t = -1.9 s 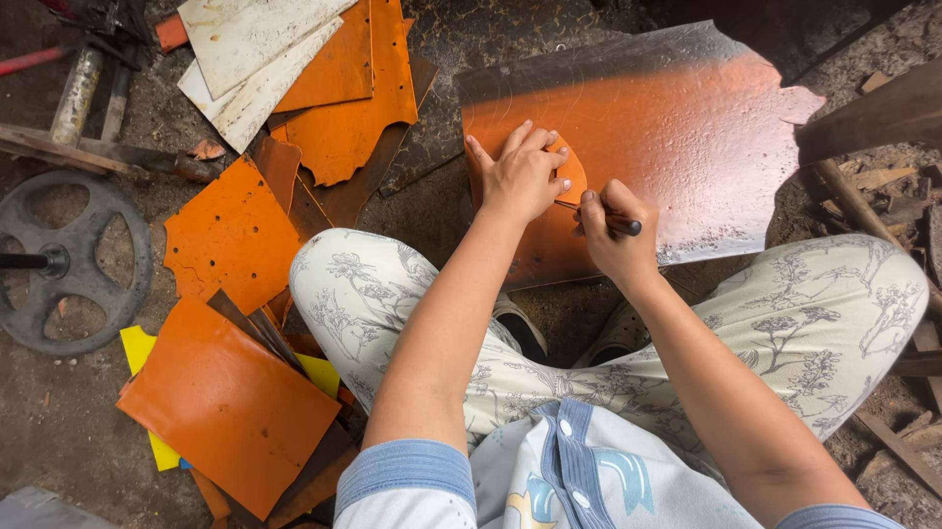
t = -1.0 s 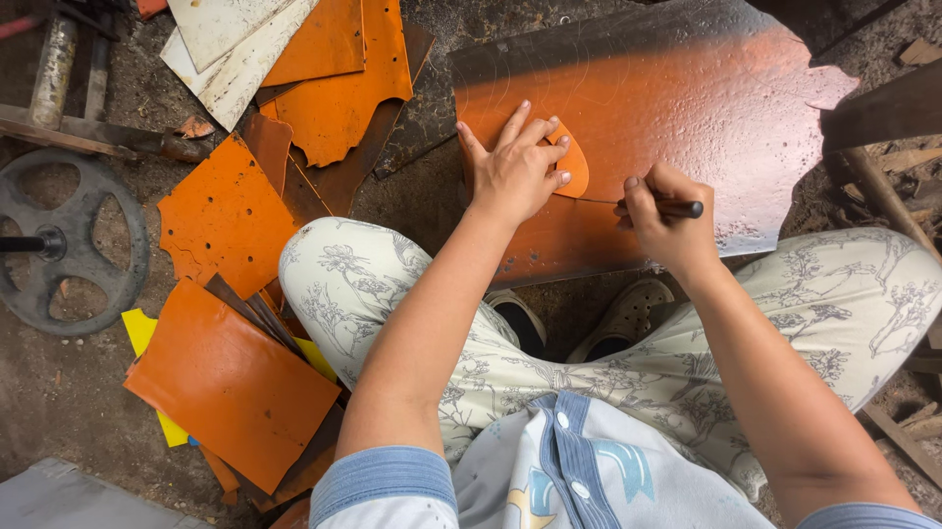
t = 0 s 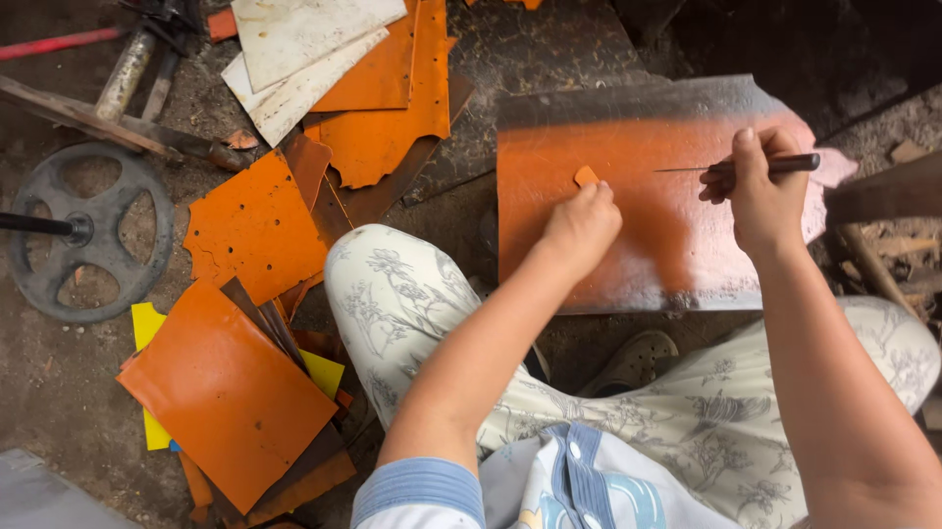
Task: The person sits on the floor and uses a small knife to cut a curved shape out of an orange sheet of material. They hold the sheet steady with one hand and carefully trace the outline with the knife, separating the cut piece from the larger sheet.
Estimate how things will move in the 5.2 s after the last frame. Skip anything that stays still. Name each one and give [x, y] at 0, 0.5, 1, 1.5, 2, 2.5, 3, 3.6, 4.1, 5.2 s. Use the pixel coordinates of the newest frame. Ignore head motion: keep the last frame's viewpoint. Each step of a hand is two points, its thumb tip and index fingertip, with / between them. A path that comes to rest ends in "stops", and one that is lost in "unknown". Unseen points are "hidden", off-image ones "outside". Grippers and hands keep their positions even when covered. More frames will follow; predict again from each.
dark-handled scribing awl: [743, 166] [637, 167] [640, 166] [628, 150] [621, 134] [627, 181] [643, 171] [631, 137] [608, 185] [652, 140]
small curved orange template: [590, 187] [608, 192] [618, 188] [609, 192] [605, 188] [606, 186] [606, 184] [608, 182] [613, 182] [600, 184]
left hand: [593, 217]/[600, 205] [641, 237]/[630, 211] [650, 245]/[640, 234] [637, 233]/[628, 205] [625, 232]/[621, 204] [666, 267]/[627, 210] [666, 267]/[627, 211] [672, 263]/[621, 194] [678, 262]/[646, 204] [656, 264]/[614, 199]
right hand: [744, 128]/[740, 148] [613, 147]/[629, 165] [616, 148]/[628, 168] [602, 144]/[622, 159] [594, 125]/[622, 138] [602, 166]/[630, 180] [617, 163]/[635, 177] [610, 118]/[639, 140] [586, 168]/[608, 178] [629, 121]/[649, 142]

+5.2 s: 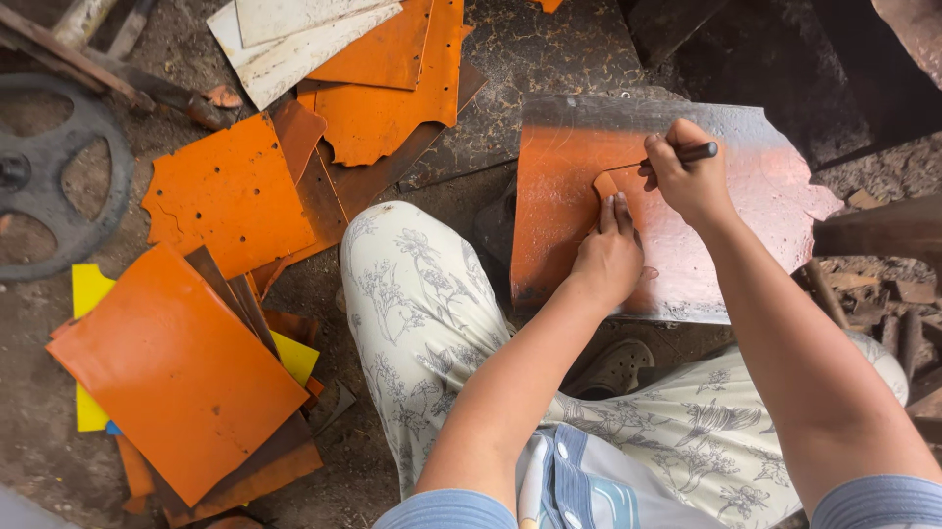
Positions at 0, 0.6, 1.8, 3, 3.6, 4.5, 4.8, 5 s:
dark-handled scribing awl: [670, 157] [683, 213] [615, 199] [684, 265] [710, 264] [716, 272] [741, 261] [729, 242]
small curved orange template: [608, 194] [602, 198] [591, 202] [630, 227] [622, 229] [604, 211] [612, 213] [613, 213]
left hand: [652, 277]/[620, 210] [621, 247]/[611, 206] [520, 260]/[500, 210] [512, 223]/[506, 191] [615, 245]/[613, 198] [540, 180]/[541, 159] [612, 237]/[610, 200] [611, 241]/[611, 202]
right hand: [650, 136]/[667, 159] [663, 194]/[682, 215] [597, 210]/[613, 190] [662, 257]/[671, 251] [697, 244]/[694, 244] [719, 264]/[709, 247] [741, 241]/[728, 242] [713, 219]/[722, 219]

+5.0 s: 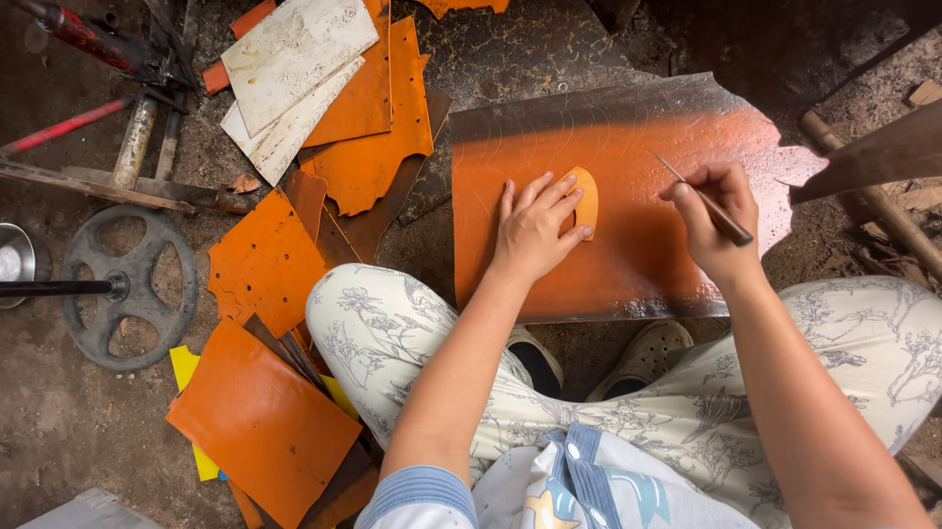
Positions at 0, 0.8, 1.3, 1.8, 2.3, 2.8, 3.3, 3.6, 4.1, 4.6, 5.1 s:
dark-handled scribing awl: [708, 206] [599, 148] [620, 136] [647, 179] [635, 280] [645, 257] [594, 246] [589, 247] [611, 233] [612, 269] [654, 262]
small curved orange template: [586, 201] [587, 201] [583, 202] [583, 204] [580, 201] [586, 213] [588, 206] [587, 206] [584, 222] [594, 218] [595, 215]
left hand: [588, 232]/[578, 192] [588, 236]/[582, 197] [588, 237]/[579, 195] [585, 237]/[578, 199] [580, 231]/[575, 199] [572, 198]/[573, 193] [581, 172]/[587, 168] [576, 177]/[585, 173] [577, 179]/[585, 177] [592, 173]/[596, 175] [592, 170]/[598, 171]
right hand: [683, 186]/[695, 182] [570, 139]/[594, 156] [592, 128]/[620, 143] [619, 162]/[643, 183] [618, 247]/[632, 276] [617, 234]/[632, 244] [574, 230]/[581, 223] [568, 227]/[572, 218] [596, 220]/[612, 232] [599, 251]/[609, 265] [640, 250]/[644, 262]

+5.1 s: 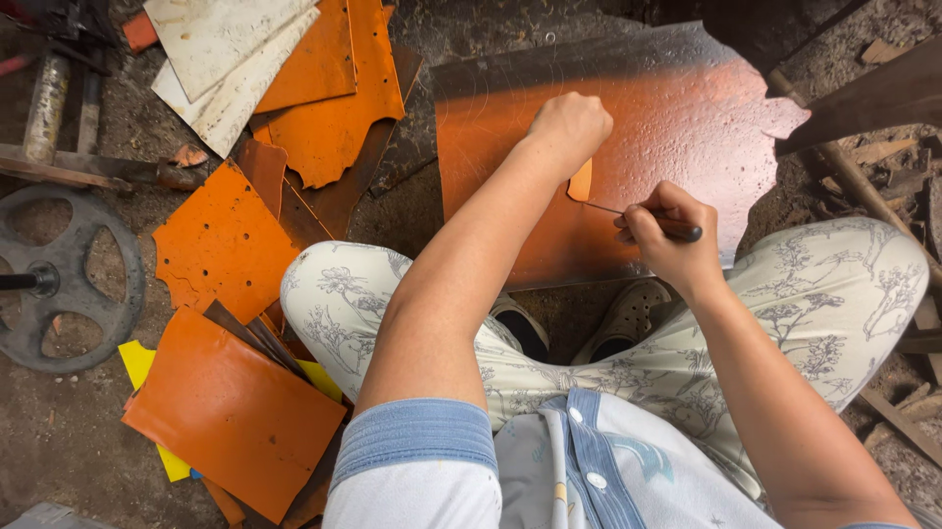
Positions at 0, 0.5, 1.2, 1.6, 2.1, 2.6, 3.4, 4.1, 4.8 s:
dark-handled scribing awl: [649, 220] [693, 211] [649, 227] [676, 204] [587, 144] [650, 188] [626, 189] [707, 175] [708, 157]
small curved orange template: [581, 176] [577, 165] [577, 160] [572, 159] [576, 156] [611, 172] [600, 161] stops
left hand: [578, 129]/[584, 130] [568, 153]/[563, 147] [582, 183]/[562, 165] [544, 144]/[534, 119] [461, 200]/[432, 171] [449, 194]/[424, 166] [436, 182]/[425, 159] [604, 200]/[595, 152] [596, 190]/[584, 138]
right hand: [635, 208]/[639, 220] [669, 206]/[677, 198] [628, 220]/[635, 220] [653, 181]/[654, 178] [569, 154]/[592, 124] [641, 195]/[640, 188] [604, 200]/[620, 189] [684, 156]/[695, 145] [698, 126]/[695, 139]

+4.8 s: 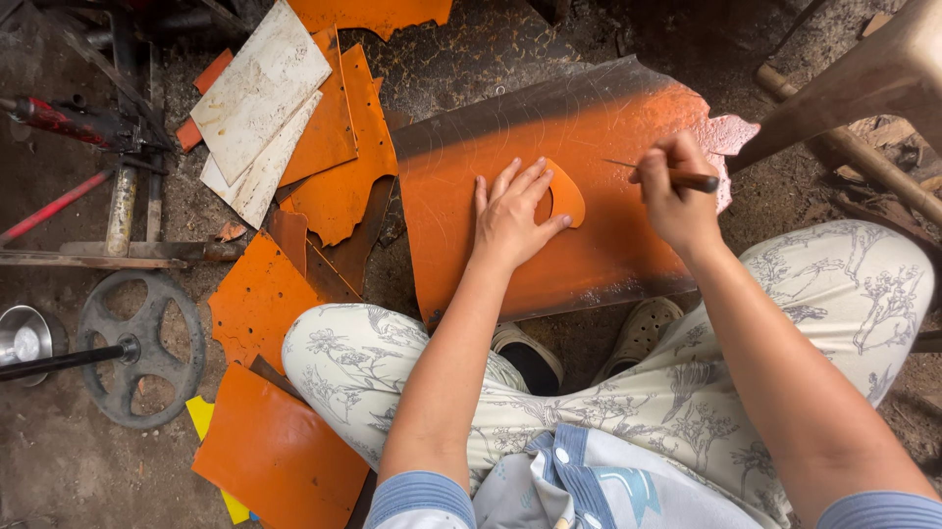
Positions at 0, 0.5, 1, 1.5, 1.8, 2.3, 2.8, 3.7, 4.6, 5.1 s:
dark-handled scribing awl: [670, 175] [606, 152] [627, 160] [645, 251] [645, 250] [611, 242] [650, 230] [622, 274] [598, 145] [591, 147]
small curved orange template: [567, 194] [569, 193] [571, 194] [573, 192] [574, 190] [573, 191] [574, 193] [576, 191] [583, 170] [582, 175]
left hand: [569, 220]/[550, 172] [571, 224]/[553, 175] [574, 224]/[556, 174] [575, 220]/[557, 170] [569, 205]/[559, 169] [569, 208]/[559, 172] [569, 213]/[560, 176] [570, 210]/[560, 173] [626, 218]/[604, 191] [625, 224]/[606, 196]
right hand: [651, 148]/[655, 159] [579, 137]/[595, 154] [598, 150]/[617, 164] [621, 223]/[631, 243] [622, 222]/[632, 243] [583, 218]/[598, 237] [621, 212]/[636, 230] [602, 244]/[618, 265] [562, 143]/[587, 158] [562, 154]/[588, 163]

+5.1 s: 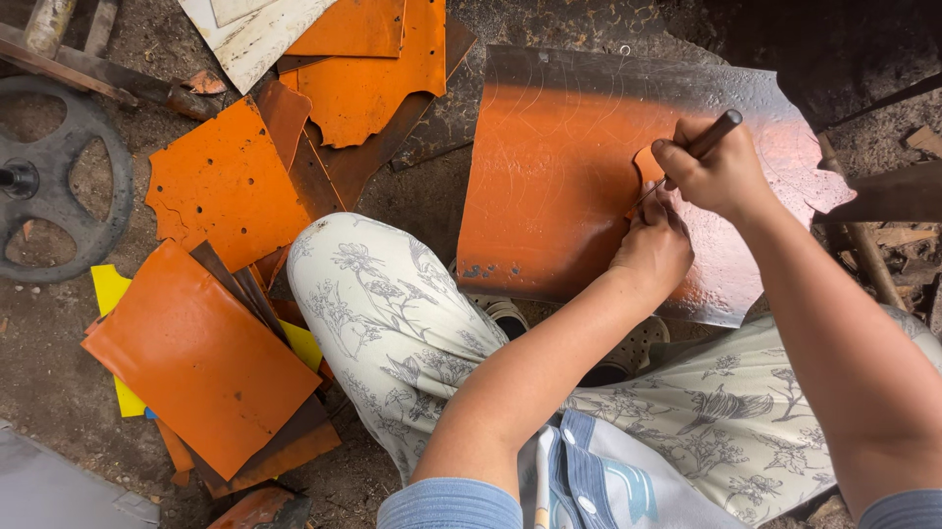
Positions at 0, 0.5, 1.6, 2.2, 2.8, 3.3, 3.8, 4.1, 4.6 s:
dark-handled scribing awl: [695, 153] [681, 118] [710, 129] [696, 111] [707, 105] [732, 152] [727, 212] [720, 208] [678, 173]
large glossy orange sheet with dark edge: [642, 182] [642, 182] [642, 182] [642, 182] [642, 182] [642, 182] [642, 182] [642, 182] [619, 184]
left hand: [670, 239]/[663, 205] [661, 232]/[668, 196] [690, 263]/[665, 197] [663, 236]/[665, 199] [683, 257]/[661, 204] [658, 233]/[657, 198] [646, 214]/[654, 189] [522, 177]/[518, 145] [472, 197]/[446, 158]
right hand: [659, 149]/[683, 168] [646, 110]/[682, 128] [678, 112]/[699, 139] [657, 103]/[687, 123] [675, 95]/[702, 118] [702, 127]/[717, 154] [701, 187]/[711, 202] [699, 177]/[708, 178] [633, 174]/[662, 173]

